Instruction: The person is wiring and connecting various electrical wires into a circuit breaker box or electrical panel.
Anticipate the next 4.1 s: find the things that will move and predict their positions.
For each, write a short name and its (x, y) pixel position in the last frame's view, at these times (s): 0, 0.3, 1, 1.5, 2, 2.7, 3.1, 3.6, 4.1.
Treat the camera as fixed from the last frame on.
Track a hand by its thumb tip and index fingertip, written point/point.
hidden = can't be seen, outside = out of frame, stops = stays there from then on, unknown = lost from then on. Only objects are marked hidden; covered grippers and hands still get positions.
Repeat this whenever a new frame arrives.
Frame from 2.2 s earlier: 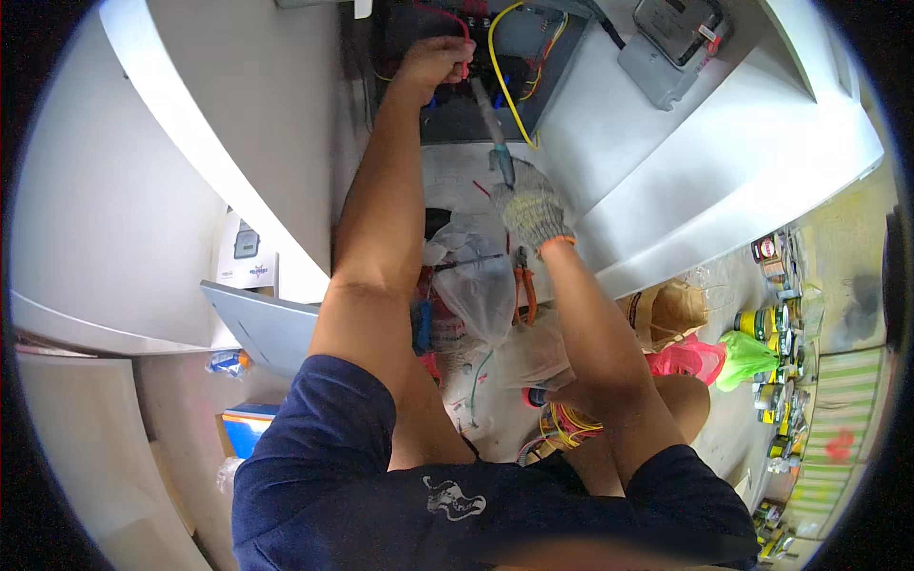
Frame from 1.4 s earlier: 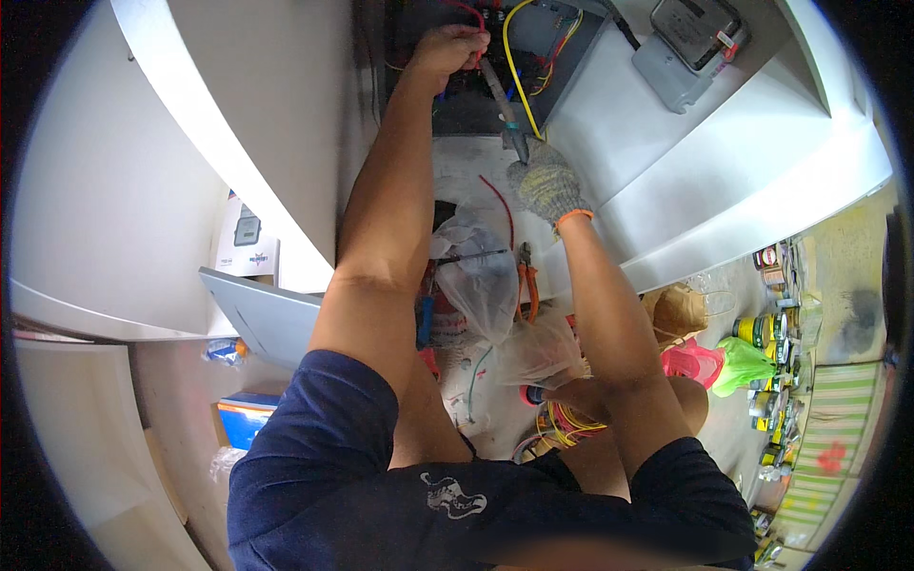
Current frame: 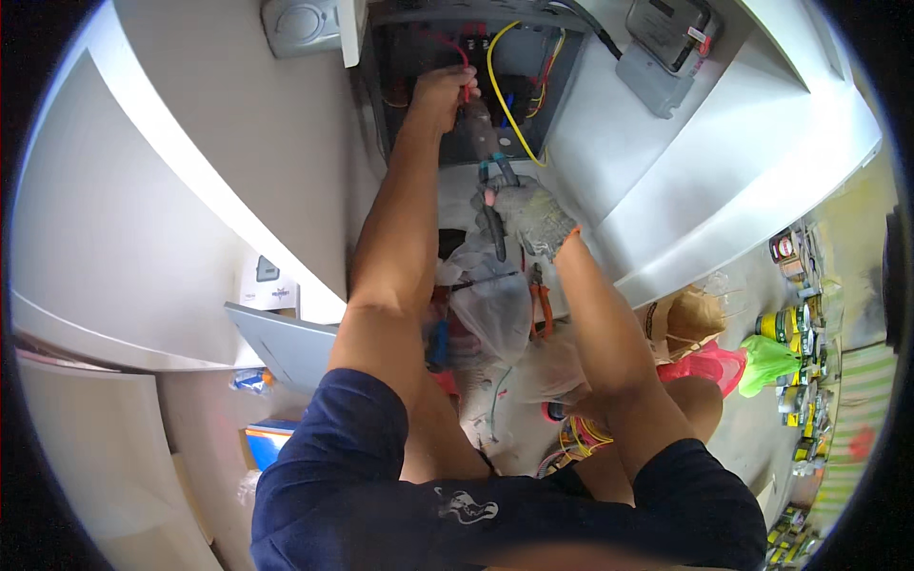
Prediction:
black-handled cutting pliers: (491, 168) (489, 174) (475, 160) (475, 156) (471, 155) (466, 155) (504, 154) (494, 196) (470, 291)
left hand: (474, 69)/(475, 70) (467, 67)/(470, 68) (476, 68)/(477, 66) (476, 66)/(476, 64) (476, 65)/(475, 62) (476, 65)/(475, 63) (473, 64)/(474, 65) (470, 64)/(473, 66) (491, 79)/(491, 75)
right hand: (483, 191)/(486, 192) (505, 182)/(486, 187) (467, 195)/(464, 180) (462, 189)/(461, 171) (454, 188)/(459, 172) (444, 185)/(449, 182) (510, 185)/(515, 176) (497, 242)/(492, 227) (475, 318)/(479, 316)

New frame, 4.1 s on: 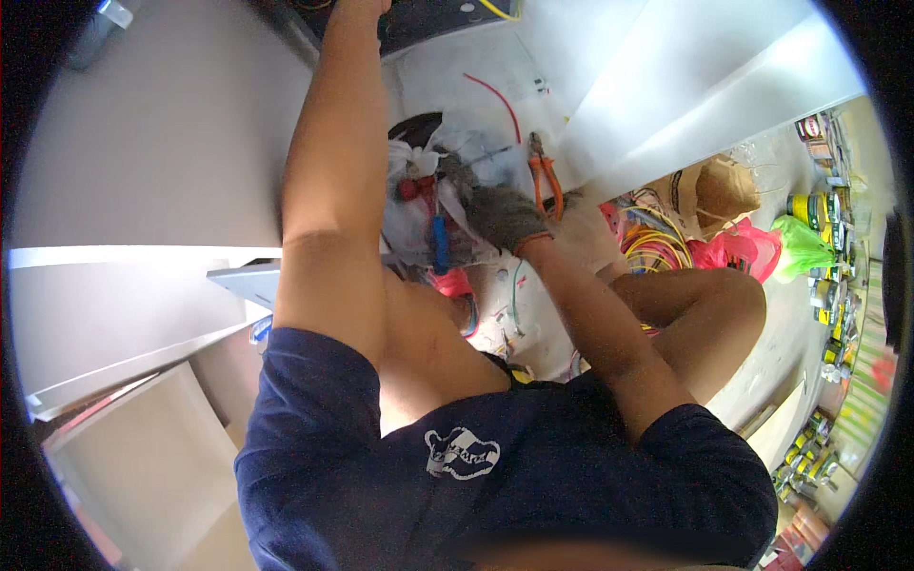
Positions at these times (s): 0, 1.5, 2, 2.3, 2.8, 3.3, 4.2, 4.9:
orange-handled pliers: (543, 174) (539, 167) (539, 156) (527, 23) outside outside outside outside
right hand: (470, 207)/(476, 203) (527, 187)/(530, 165) (529, 173)/(536, 173) (505, 71)/(502, 53) (518, 9)/outside outside outside/(523, 3) (543, 19)/(552, 13)

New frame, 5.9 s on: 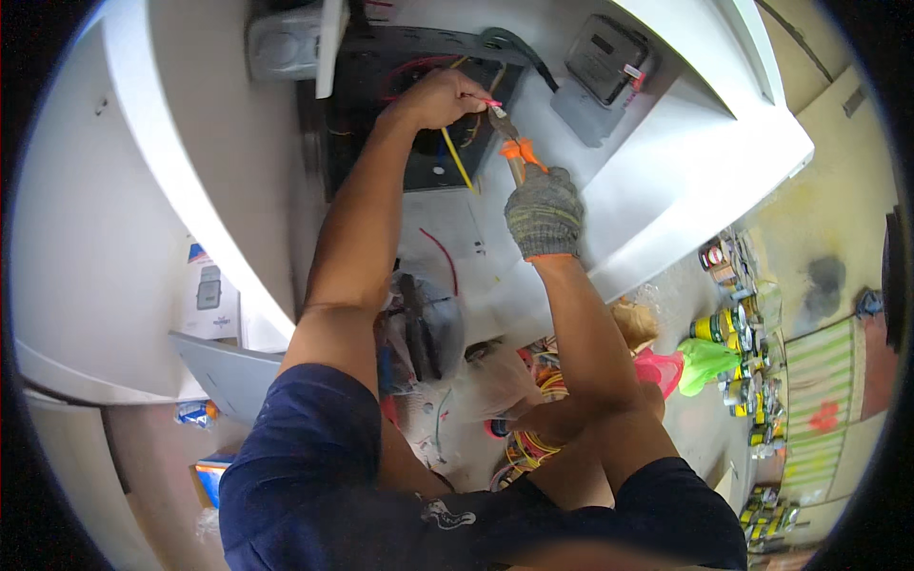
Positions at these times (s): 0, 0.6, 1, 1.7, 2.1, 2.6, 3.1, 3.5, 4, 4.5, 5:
orange-handled pliers: (518, 154) (516, 133) (512, 138) (523, 127) (520, 127) (520, 130) (512, 141) (469, 187) (524, 121) (511, 111) (506, 108)
long red panel wire: (404, 67) (392, 79) (405, 71) (400, 65) (391, 67) (393, 65) (401, 59) (437, 89) (437, 94) (384, 66) (379, 70)
left hand: (483, 103)/(486, 98) (493, 117)/(453, 105) (487, 122)/(451, 108) (459, 117)/(451, 108) (460, 113)/(451, 105) (458, 114)/(449, 106) (456, 111)/(454, 106) (452, 94)/(449, 90) (446, 98)/(437, 97) (444, 95)/(443, 88) (442, 94)/(441, 89)
right hand: (520, 191)/(524, 179) (522, 156)/(533, 157) (519, 173)/(529, 167) (551, 157)/(549, 129) (549, 155)/(547, 128) (553, 155)/(553, 137) (529, 169)/(536, 161) (491, 214)/(471, 207) (557, 145)/(556, 111) (544, 136)/(539, 98) (540, 135)/(535, 102)

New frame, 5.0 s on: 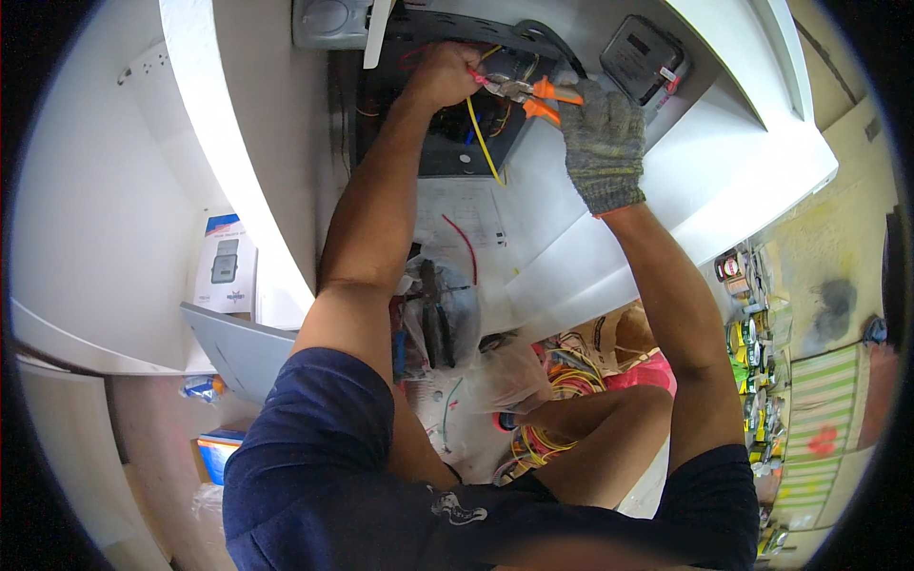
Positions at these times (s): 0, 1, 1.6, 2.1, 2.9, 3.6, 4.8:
orange-handled pliers: (541, 100) (559, 109) (542, 96) (537, 117) (550, 121) (548, 116) (557, 110)
long red panel wire: (414, 53) (427, 73) (429, 76) (425, 74) (422, 57) (421, 57) (421, 65)
left hand: (477, 81)/(476, 76) (539, 107)/(495, 83) (526, 81)/(489, 72) (520, 64)/(522, 59) (511, 78)/(511, 77) (514, 80)/(517, 77) (500, 107)/(487, 101)
right hand: (574, 129)/(571, 96) (581, 142)/(582, 135) (557, 123)/(562, 115) (535, 163)/(524, 123) (564, 153)/(539, 127) (547, 164)/(546, 162) (592, 130)/(586, 111)

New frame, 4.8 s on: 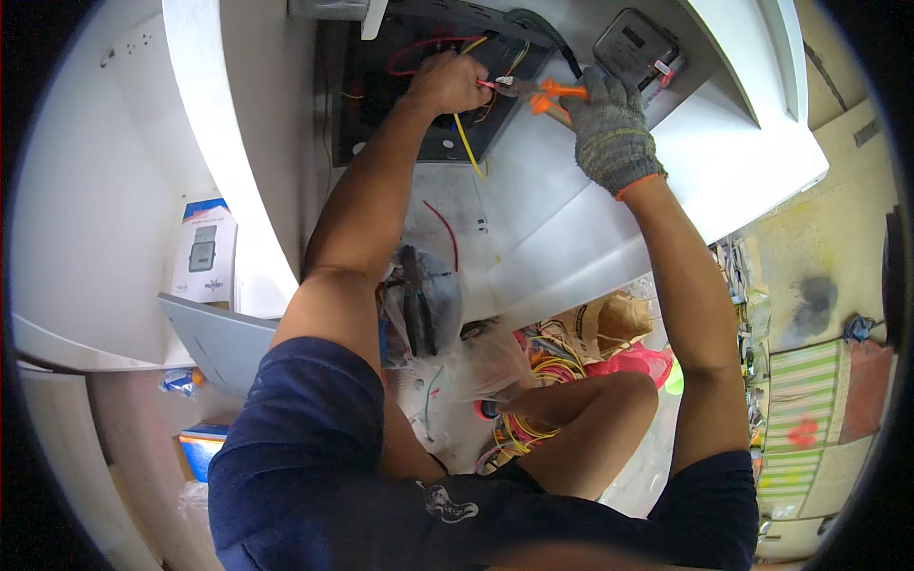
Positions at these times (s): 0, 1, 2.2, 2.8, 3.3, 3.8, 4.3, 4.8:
orange-handled pliers: (547, 97) (525, 127) (522, 126) (481, 86) (475, 81) (479, 81) (507, 87) (517, 88)
long red panel wire: (410, 47) (420, 42) (424, 57) (493, 29) (488, 24) (494, 22) (481, 35) (478, 43)
left hand: (488, 92)/(475, 86) (497, 73)/(485, 66) (507, 60)/(510, 57) (493, 36)/(494, 33) (486, 29)/(488, 27) (489, 27)/(493, 22) (514, 65)/(482, 53) (511, 74)/(468, 61)
right hand: (582, 119)/(576, 99) (540, 158)/(530, 157) (500, 164)/(498, 137) (452, 133)/(457, 95) (449, 128)/(455, 95) (455, 122)/(453, 100) (506, 124)/(513, 117) (530, 124)/(534, 118)

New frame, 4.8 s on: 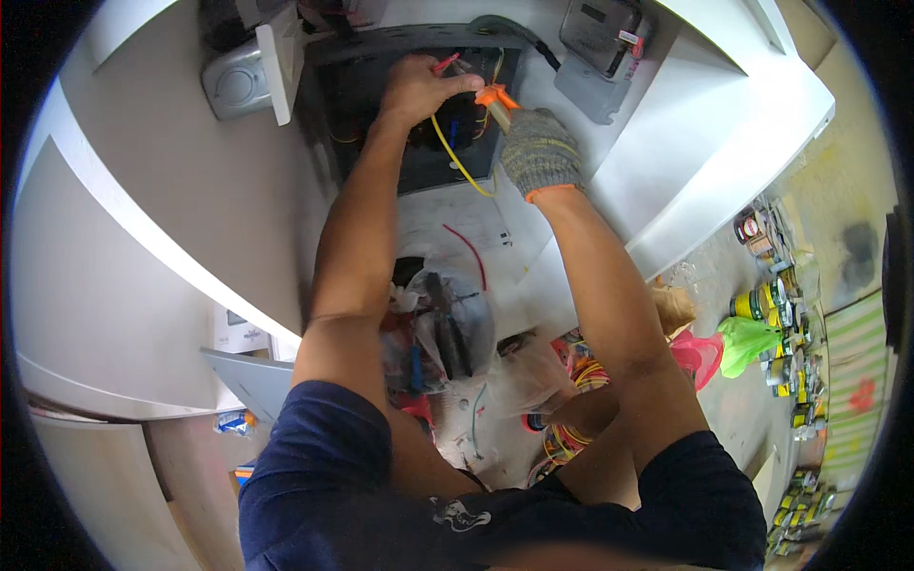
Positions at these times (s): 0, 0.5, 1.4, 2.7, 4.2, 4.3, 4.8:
orange-handled pliers: (494, 98) (482, 69) (443, 98) (473, 93) (504, 129) (502, 131) (471, 155)
long red panel wire: (443, 64) (423, 63) (431, 42) (441, 48) (366, 80) stops
left hand: (482, 87)/(441, 84) (459, 73)/(427, 85) (426, 49)/(430, 42) (441, 56)/(449, 48) (438, 91)/(430, 96) (439, 91)/(431, 96) (437, 79)/(423, 91)
right hand: (516, 133)/(519, 125) (509, 90)/(495, 76) (439, 145)/(424, 119) (481, 140)/(485, 120) (551, 160)/(533, 134) (546, 161)/(527, 136) (497, 204)/(475, 189)

